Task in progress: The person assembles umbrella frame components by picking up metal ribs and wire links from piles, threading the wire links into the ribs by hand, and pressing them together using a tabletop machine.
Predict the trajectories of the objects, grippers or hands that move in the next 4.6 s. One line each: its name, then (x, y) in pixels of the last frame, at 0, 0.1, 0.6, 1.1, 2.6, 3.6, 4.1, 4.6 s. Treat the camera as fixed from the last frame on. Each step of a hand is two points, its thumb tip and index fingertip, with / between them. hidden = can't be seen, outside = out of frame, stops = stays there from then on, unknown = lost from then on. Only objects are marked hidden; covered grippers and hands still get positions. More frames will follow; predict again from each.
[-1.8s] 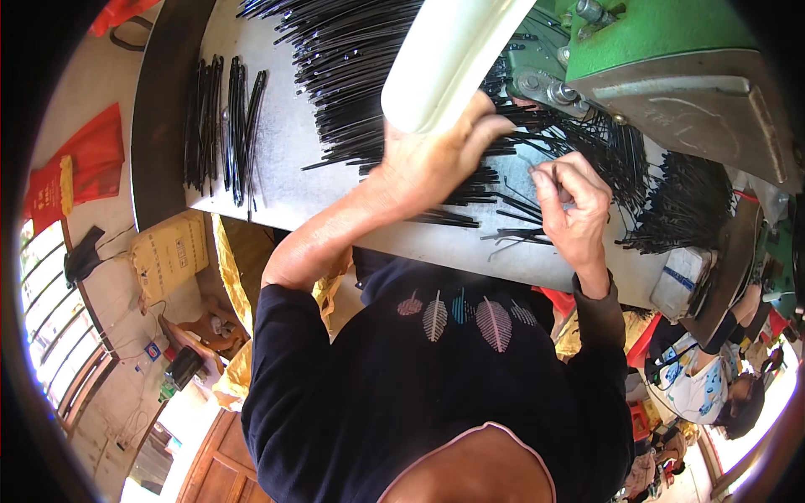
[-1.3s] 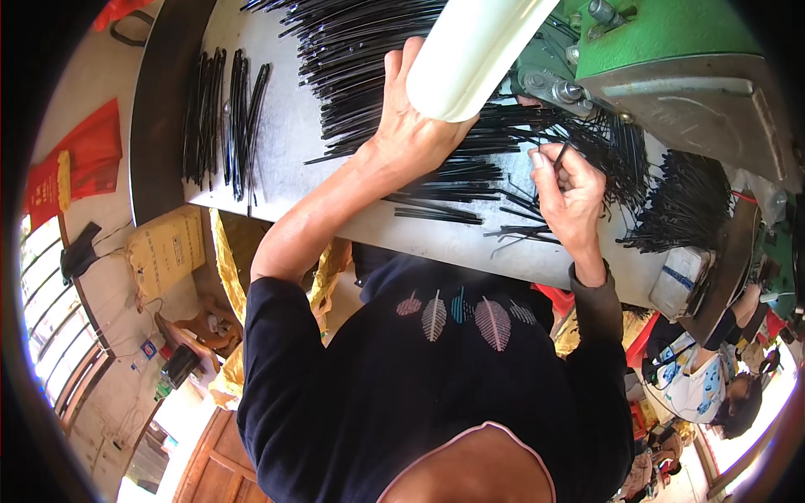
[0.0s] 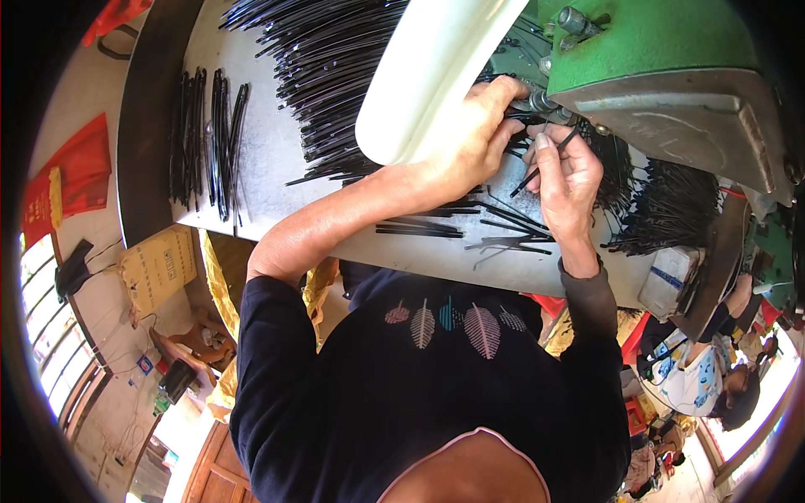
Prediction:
short black metal strut: (543, 162) (544, 163) (545, 159) (554, 156) (550, 143) (586, 119) stops
long black umbrella rib: (518, 116) (523, 115) hidden hidden (485, 134) (518, 84) (528, 89) (472, 74)
left hand: (509, 120)/(522, 100) (513, 116)/(522, 100) (523, 115)/(525, 107) (532, 109)/(534, 100) (446, 114)/(455, 132) (496, 74)/(515, 81) (495, 78)/(510, 84) (496, 64)/(506, 76)
right hand: (536, 140)/(530, 133) (538, 139)/(532, 132) (540, 134)/(532, 128) (550, 129)/(542, 127) (583, 135)/(555, 121) (618, 134)/(606, 109) (618, 134)/(601, 109) (611, 134)/(590, 122)

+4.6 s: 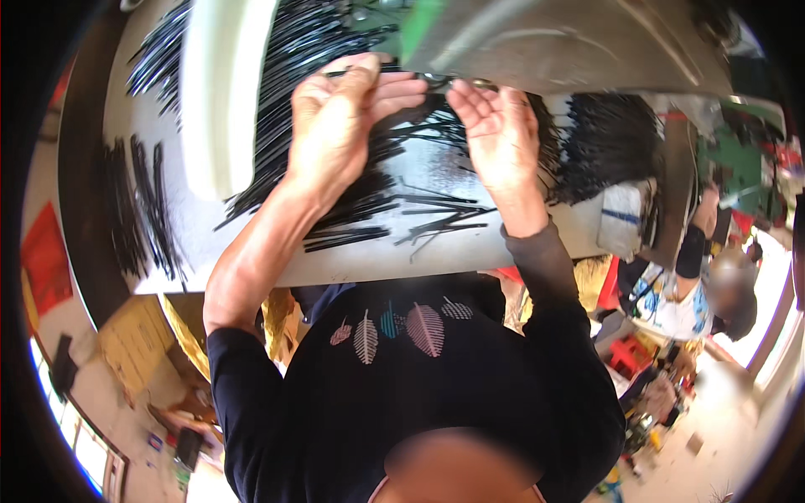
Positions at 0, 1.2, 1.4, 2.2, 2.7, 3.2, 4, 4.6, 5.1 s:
short black metal strut: (484, 86) (384, 204) (382, 213) (383, 215) (379, 216) (404, 219) (401, 214) hidden hidden
long black umbrella rib: (352, 72) (391, 166) (389, 169) (397, 171) (390, 172) (408, 166) (402, 176) hidden hidden
thin black wire rod: hidden (474, 191) (475, 189) (472, 176) (437, 192) (432, 198) (424, 200) hidden hidden
short black metal strut: hidden hidden hidden hidden hidden hidden hidden (419, 235) (423, 208)
left hand: (372, 55)/(388, 63) (432, 108)/(434, 111) (433, 103)/(434, 95) (435, 105)/(443, 68) (434, 102)/(432, 78) (441, 89)/(438, 69) (452, 83)/(447, 77) (190, 176)/(179, 158) (420, 184)/(413, 197)
right hand: (517, 90)/(492, 84) (448, 99)/(445, 100) (451, 94)/(444, 95) (461, 88)/(447, 93) (442, 119)/(426, 155) (437, 123)/(417, 170) (444, 111)/(418, 160) (433, 239)/(436, 238) (430, 211)/(432, 209)

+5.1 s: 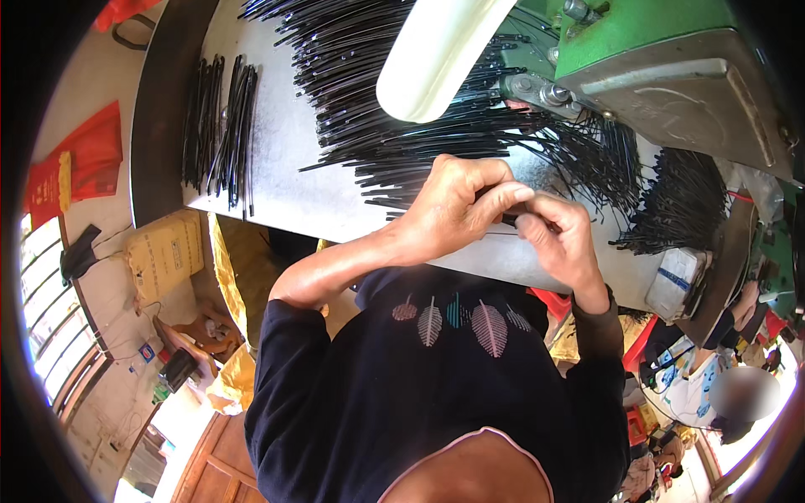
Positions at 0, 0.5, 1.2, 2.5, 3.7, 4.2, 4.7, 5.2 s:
short black metal strut: (516, 211) (553, 172) (554, 154) (562, 148) (540, 137) (528, 119) (597, 113) (594, 110)
long black umbrella rib: hidden hidden hidden hidden (500, 124) (488, 112) (536, 80) (529, 78)
left hand: (523, 187)/(511, 198) (495, 82)/(495, 74) (525, 105)/(523, 98) (539, 114)/(533, 112) (496, 137)/(494, 137) (445, 127)/(443, 148) (510, 77)/(522, 77) (513, 67)/(531, 74)
right hand: (520, 217)/(520, 215) (533, 174)/(527, 168) (540, 142)/(534, 130) (556, 129)/(549, 119) (568, 123)/(544, 126) (558, 108)/(524, 92) (629, 132)/(609, 110) (628, 130)/(610, 107)

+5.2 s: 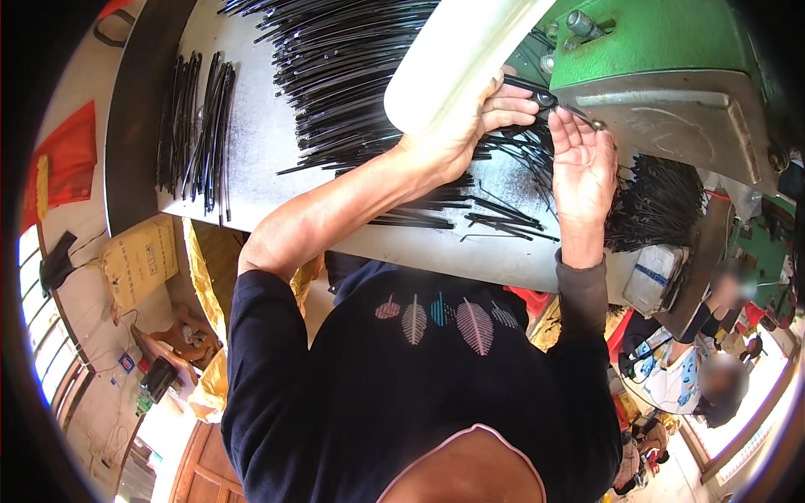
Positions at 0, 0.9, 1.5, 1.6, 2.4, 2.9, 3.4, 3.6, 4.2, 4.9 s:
short black metal strut: (576, 113) (585, 129) (533, 226) (487, 231) (446, 212) (442, 206) (435, 204) (457, 212) (471, 211) (442, 205)
long black umbrella rib: (513, 82) (484, 69) (523, 186) (493, 188) (471, 174) (473, 174) (472, 170) (483, 173) (495, 166) (461, 165)
thin black wire rod: hidden hidden hidden hidden (545, 212) (544, 202) (517, 202) (489, 205) (502, 201) (451, 200)
left hand: (499, 70)/(515, 77) (497, 64)/(509, 70) (527, 149)/(528, 156) (529, 152)/(527, 162) (524, 127)/(528, 110) (528, 122)/(543, 90) (531, 123)/(533, 102) (533, 129)/(535, 103) (537, 116)/(540, 94) (513, 93)/(505, 83)
right hand: (610, 134)/(592, 111) (607, 144)/(575, 137) (640, 180)/(643, 176) (611, 167)/(618, 161) (549, 121)/(543, 125) (555, 116)/(545, 118) (539, 136)/(517, 161) (513, 154)/(491, 186) (532, 138)/(507, 171) (521, 158)/(500, 167)

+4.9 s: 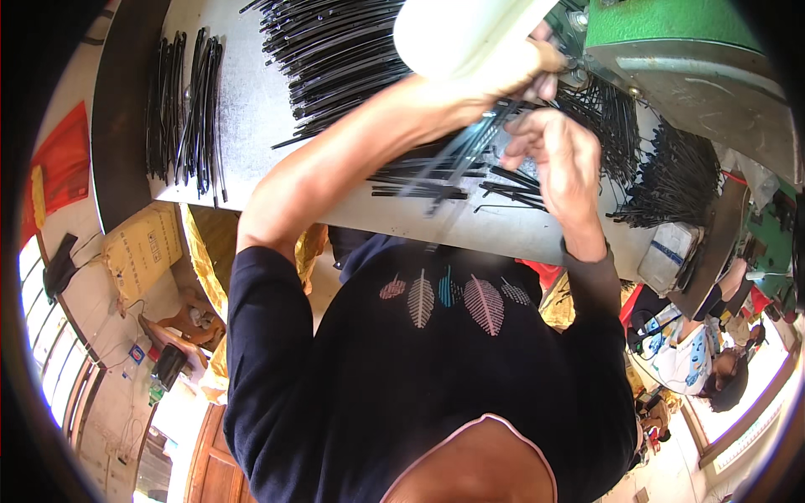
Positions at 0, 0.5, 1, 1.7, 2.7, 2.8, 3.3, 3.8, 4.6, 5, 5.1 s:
short black metal strut: hidden hidden hidden (547, 163) (556, 118) (559, 119) (572, 118) (567, 113) (562, 114) (556, 108) (537, 110)
bunch of short black struts and wire links: (513, 189) (521, 155) (532, 139) (529, 131) hidden hidden hidden hidden hidden hidden hidden
small bunch of black ribs: (418, 191) (418, 191) (427, 168) (436, 173) stops
left hand: (532, 54)/(522, 43) (378, 177)/(371, 156) (430, 188)/(437, 175) (447, 91)/(441, 82) (489, 69)/(507, 48) (491, 71)/(513, 50) (510, 82)/(541, 60) (511, 78)/(532, 60) (506, 83)/(535, 56) (498, 98)/(522, 67) (481, 100)/(482, 99)
right hand: (542, 125)/(517, 134) (540, 171)/(542, 156) (554, 157)/(560, 148) (536, 164)/(544, 159) (539, 106)/(538, 96) (541, 105)/(540, 95) (557, 104)/(554, 96) (553, 98)/(551, 92) (551, 98)/(547, 94) (564, 98)/(543, 99) (564, 99)/(539, 98)

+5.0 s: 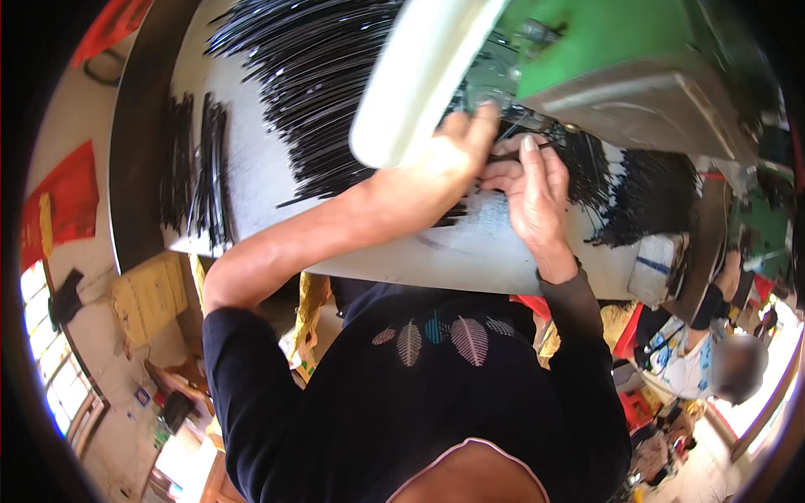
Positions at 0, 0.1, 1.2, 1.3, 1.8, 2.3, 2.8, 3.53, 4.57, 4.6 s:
short black metal strut: (518, 152) (501, 157) (556, 124) (560, 122) (551, 119) (560, 117) (559, 121) (556, 233) (433, 229) (433, 229)
long black umbrella rib: hidden (457, 144) (487, 115) (495, 97) (483, 91) (506, 95) (494, 93) (527, 206) (449, 191) (449, 191)
left hand: (464, 152)/(481, 122) (449, 156)/(450, 155) (437, 111)/(449, 108) (460, 99)/(469, 95) (467, 79)/(473, 85) (472, 87)/(477, 89) (476, 82)/(479, 87) (515, 157)/(515, 160) (499, 135)/(499, 134) (499, 134)/(500, 130)
right hand: (524, 141)/(507, 145) (523, 142)/(502, 145) (585, 140)/(567, 123) (592, 135)/(571, 115) (585, 132)/(565, 118) (589, 132)/(571, 123) (582, 138)/(567, 129) (637, 176)/(641, 166) (515, 137)/(513, 136) (517, 136)/(515, 136)

